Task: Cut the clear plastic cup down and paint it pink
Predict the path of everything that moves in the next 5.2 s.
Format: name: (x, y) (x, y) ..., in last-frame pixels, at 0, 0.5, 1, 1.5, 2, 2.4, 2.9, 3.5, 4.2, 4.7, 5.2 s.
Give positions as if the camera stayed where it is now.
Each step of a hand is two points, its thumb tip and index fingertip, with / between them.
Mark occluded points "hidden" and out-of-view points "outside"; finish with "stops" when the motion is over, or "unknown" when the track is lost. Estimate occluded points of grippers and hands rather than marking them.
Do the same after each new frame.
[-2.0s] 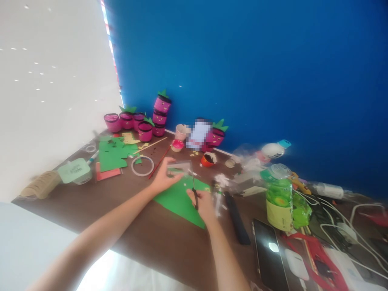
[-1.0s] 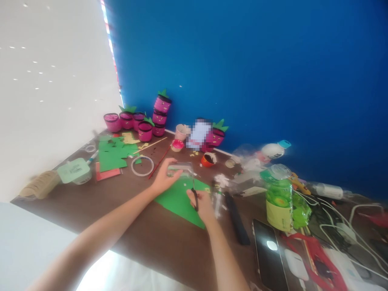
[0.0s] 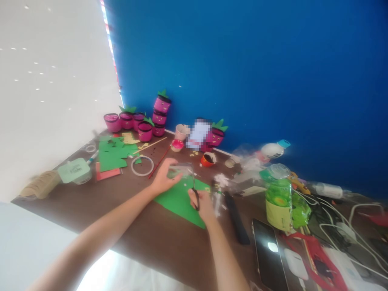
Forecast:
clear plastic cup: (179, 171) (180, 171) (179, 171) (173, 165) (169, 163) (164, 151) (174, 154) (177, 151) (179, 168) stops
black-handled scissors: (195, 189) (194, 189) (194, 189) (211, 186) (211, 186) (209, 186) (207, 187) (203, 184) (192, 185) (192, 183) (203, 181)
left hand: (180, 174)/(178, 163) (180, 174)/(178, 163) (180, 175)/(178, 163) (175, 166)/(166, 155) (161, 154)/(172, 159) (174, 157)/(171, 138) (178, 164)/(188, 150) (176, 147)/(170, 145) (179, 169)/(173, 162) stops
right hand: (188, 189)/(196, 205) (186, 190)/(194, 204) (185, 189)/(194, 203) (208, 183)/(200, 190) (205, 184)/(200, 189) (202, 183)/(200, 187) (200, 184)/(199, 188) (194, 185)/(196, 191) (185, 187)/(196, 194) (188, 187)/(197, 196) (194, 182)/(198, 195)

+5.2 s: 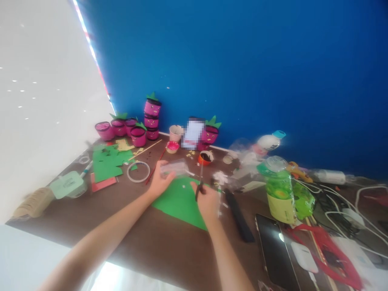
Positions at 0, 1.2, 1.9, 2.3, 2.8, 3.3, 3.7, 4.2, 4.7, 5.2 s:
clear plastic cup: (173, 169) (174, 175) (174, 176) (174, 175) (174, 176) (170, 171) (163, 166) (163, 165) (168, 167) (181, 180)
black-handled scissors: (201, 182) (191, 187) (189, 187) (190, 186) (189, 186) (190, 185) (199, 180) (198, 180) (199, 185) (204, 185)
left hand: (174, 172)/(167, 164) (180, 184)/(175, 163) (180, 182)/(173, 163) (178, 182)/(175, 163) (179, 182)/(175, 163) (178, 179)/(167, 161) (173, 168)/(163, 160) (172, 168)/(158, 157) (175, 171)/(164, 155) (182, 186)/(181, 172)
right hand: (191, 183)/(197, 196) (188, 191)/(200, 194) (190, 190)/(200, 187) (193, 187)/(200, 187) (191, 188)/(198, 191) (193, 187)/(200, 190) (196, 185)/(204, 192) (192, 186)/(201, 195) (190, 184)/(195, 199) (191, 185)/(191, 195)

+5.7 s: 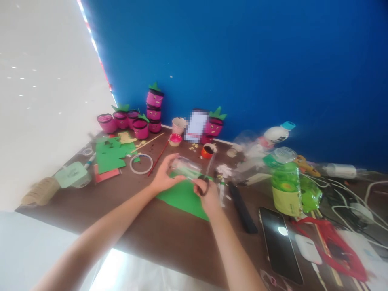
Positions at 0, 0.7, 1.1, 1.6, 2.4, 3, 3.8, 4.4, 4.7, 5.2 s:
clear plastic cup: (185, 169) (185, 172) (186, 177) (186, 173) (181, 164) stops
black-handled scissors: (207, 176) (213, 177) (213, 176) (213, 178) (195, 184) stops
left hand: (184, 179)/(177, 155) (185, 182)/(179, 160) (185, 188)/(184, 166) (184, 182)/(183, 162) (176, 167)/(177, 156) (175, 169)/(183, 161) (173, 168)/(181, 161) (173, 166)/(178, 157) (174, 168)/(181, 159) (174, 168)/(182, 160)
right hand: (194, 179)/(196, 192) (202, 174)/(200, 182) (202, 177)/(203, 183) (203, 175)/(204, 179) (185, 186)/(195, 195) (187, 184)/(194, 195) stops

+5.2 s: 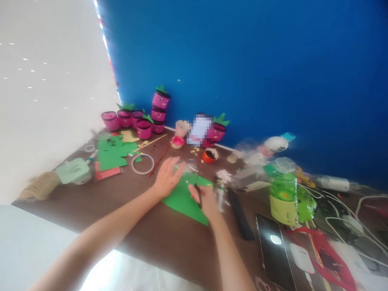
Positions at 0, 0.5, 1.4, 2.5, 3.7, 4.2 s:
clear plastic cup: (186, 168) (185, 168) (186, 169) (177, 170) (178, 171) (181, 173)
black-handled scissors: (197, 186) (197, 185) (198, 186) (207, 176) (201, 172) (200, 171)
left hand: (176, 170)/(184, 163) (176, 170)/(184, 163) (178, 171)/(187, 166) (183, 178)/(180, 159) stops
right hand: (188, 187)/(196, 199) (190, 185)/(197, 201) (192, 184)/(199, 201) (201, 182)/(207, 182) (204, 179)/(210, 180) (201, 178)/(209, 175)

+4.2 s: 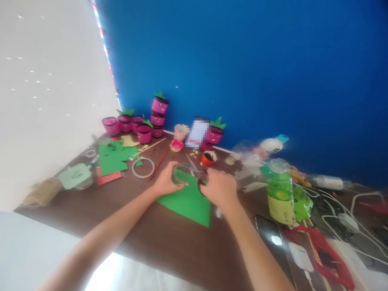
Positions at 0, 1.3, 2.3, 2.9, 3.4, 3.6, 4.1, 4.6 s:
black-handled scissors: (199, 173) (198, 176) (205, 185) (202, 183) (203, 182) (203, 182) (205, 179) (199, 177)
left hand: (184, 183)/(178, 164) (181, 187)/(181, 169) (180, 194)/(185, 176) (181, 196)/(187, 178) (181, 196)/(187, 177) (180, 196)/(187, 177) (181, 194)/(186, 173) (183, 190)/(183, 169)
right hand: (200, 180)/(207, 177) (205, 184)/(210, 184) (202, 190)/(216, 197) (196, 190)/(212, 195) (198, 189)/(214, 194) (199, 188)/(214, 193) (200, 185)/(214, 188) (199, 182)/(210, 187)

